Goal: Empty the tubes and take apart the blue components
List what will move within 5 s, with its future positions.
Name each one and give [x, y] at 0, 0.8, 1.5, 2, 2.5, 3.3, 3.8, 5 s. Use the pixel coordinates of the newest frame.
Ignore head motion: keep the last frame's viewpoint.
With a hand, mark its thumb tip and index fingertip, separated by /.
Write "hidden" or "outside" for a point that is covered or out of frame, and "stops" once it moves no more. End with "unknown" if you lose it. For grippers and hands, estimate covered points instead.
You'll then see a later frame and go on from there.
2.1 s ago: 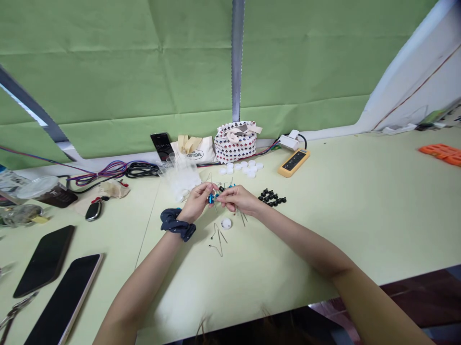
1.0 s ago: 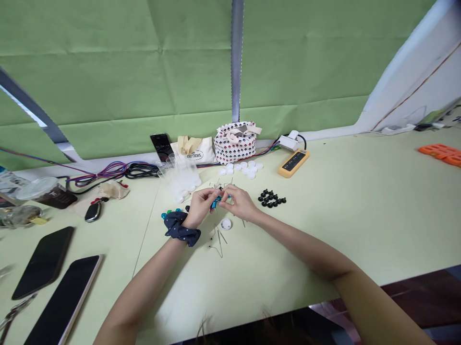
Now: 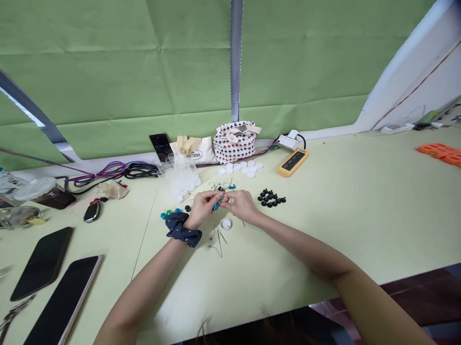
left hand: [223, 195]/[225, 196] [224, 196]/[226, 195] [224, 195]/[226, 196] [222, 195]/[225, 197] [221, 194]/[220, 203] [224, 209]/[217, 215] [202, 216]/[206, 214] [214, 191]/[215, 191]
right hand: [221, 203]/[223, 206] [222, 203]/[219, 208] [220, 206]/[221, 205] [220, 206]/[216, 209] [223, 207]/[222, 212] [230, 210]/[226, 204] [231, 198]/[232, 197] [218, 197]/[218, 197]

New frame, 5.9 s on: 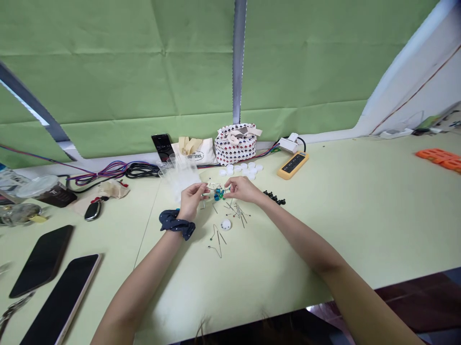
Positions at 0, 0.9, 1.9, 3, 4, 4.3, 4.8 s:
left hand: [207, 185]/[208, 185] [217, 193]/[217, 191] [216, 192]/[218, 187] [219, 195]/[218, 188] [219, 195]/[220, 193] [216, 191]/[217, 187] [218, 190]/[219, 189]
right hand: [223, 197]/[225, 189] [224, 197]/[221, 195] [228, 186]/[226, 185] [222, 192]/[222, 196] [227, 195]/[223, 198] [221, 196]/[217, 195] [224, 194]/[219, 193]

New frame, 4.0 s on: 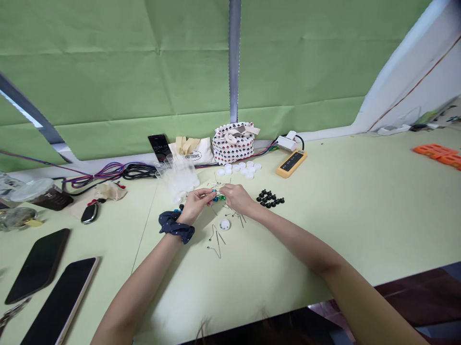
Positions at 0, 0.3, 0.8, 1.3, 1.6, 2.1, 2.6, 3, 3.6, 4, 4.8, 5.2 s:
right hand: [226, 194]/[221, 198] [219, 196]/[216, 195] [222, 194]/[217, 193] [221, 196]/[223, 197] [223, 194]/[225, 195] [223, 195]/[221, 198] [223, 195]/[220, 195] [222, 195]/[221, 197] [225, 196]/[225, 197] [221, 194]/[217, 198] [227, 222]/[229, 226] [227, 218]/[228, 220]

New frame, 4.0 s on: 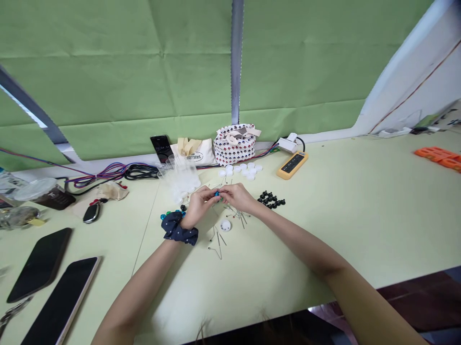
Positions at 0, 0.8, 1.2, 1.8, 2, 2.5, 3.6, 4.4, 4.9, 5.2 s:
green component with metal pins: [223, 198] [223, 198] [223, 198] [223, 198] [223, 198] [225, 197] [214, 185] [216, 187] stops
left hand: [220, 198]/[222, 191] [215, 193]/[215, 193] [217, 197]/[218, 198] [210, 214]/[211, 213] [201, 214]/[199, 212] [194, 207]/[193, 204] [215, 189]/[218, 184] [217, 193]/[219, 187] [218, 194]/[217, 188] [218, 196]/[216, 190]
right hand: [222, 195]/[219, 198] [228, 222]/[231, 227] [228, 218]/[229, 221] [235, 206]/[233, 205] [232, 210]/[235, 207] [228, 200]/[230, 198] [222, 186]/[224, 183] [224, 190]/[221, 194] stops

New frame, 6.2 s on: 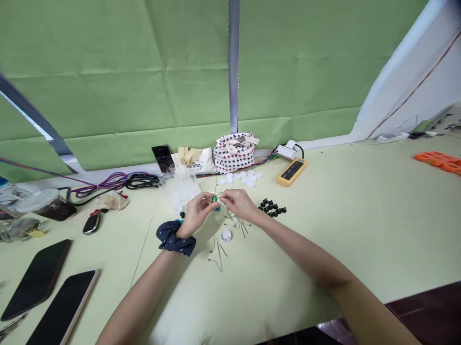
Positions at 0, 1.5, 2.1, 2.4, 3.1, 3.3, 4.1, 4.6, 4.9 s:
green component with metal pins: [215, 198] [218, 205] [218, 205] [217, 204] [216, 208] [216, 206] [213, 213] [196, 217] hidden
left hand: [218, 204]/[216, 200] [223, 209]/[220, 205] [224, 210]/[220, 207] [223, 209]/[218, 205] [221, 212]/[217, 209] [220, 211]/[214, 208] [217, 218]/[215, 214] [197, 221]/[196, 216] [197, 209]/[198, 205]
right hand: [223, 200]/[221, 204] [224, 204]/[223, 204] [224, 206]/[222, 207] [223, 205]/[221, 209] [223, 208]/[220, 213] [225, 210]/[223, 215] [224, 216]/[219, 216] [234, 215]/[231, 213] [233, 209]/[230, 209]

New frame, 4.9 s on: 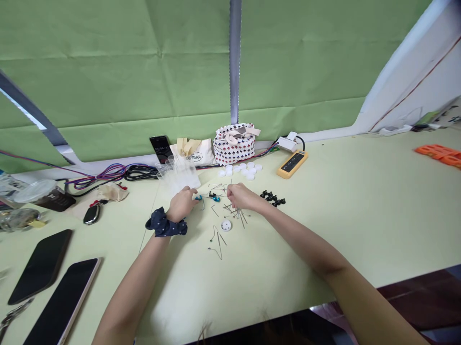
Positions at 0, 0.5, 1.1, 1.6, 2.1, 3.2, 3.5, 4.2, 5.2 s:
blue component with metal pins: [199, 198] [209, 193] [219, 211] [218, 212] [220, 211] [220, 209] [223, 209] [221, 214] [214, 228]
left hand: [196, 200]/[197, 197] [210, 196]/[213, 192] [217, 214]/[219, 210] [216, 217]/[218, 212] [216, 218]/[222, 213] [218, 217]/[221, 209] [226, 231]/[226, 209] [223, 228]/[225, 215] [218, 216]/[211, 227]
right hand: [232, 200]/[229, 201] [231, 191]/[224, 192] [225, 209]/[224, 212] [222, 215]/[220, 218] [223, 216]/[222, 220] [227, 217]/[225, 220] [229, 214]/[229, 218] [228, 219]/[226, 225] [219, 228]/[220, 233]

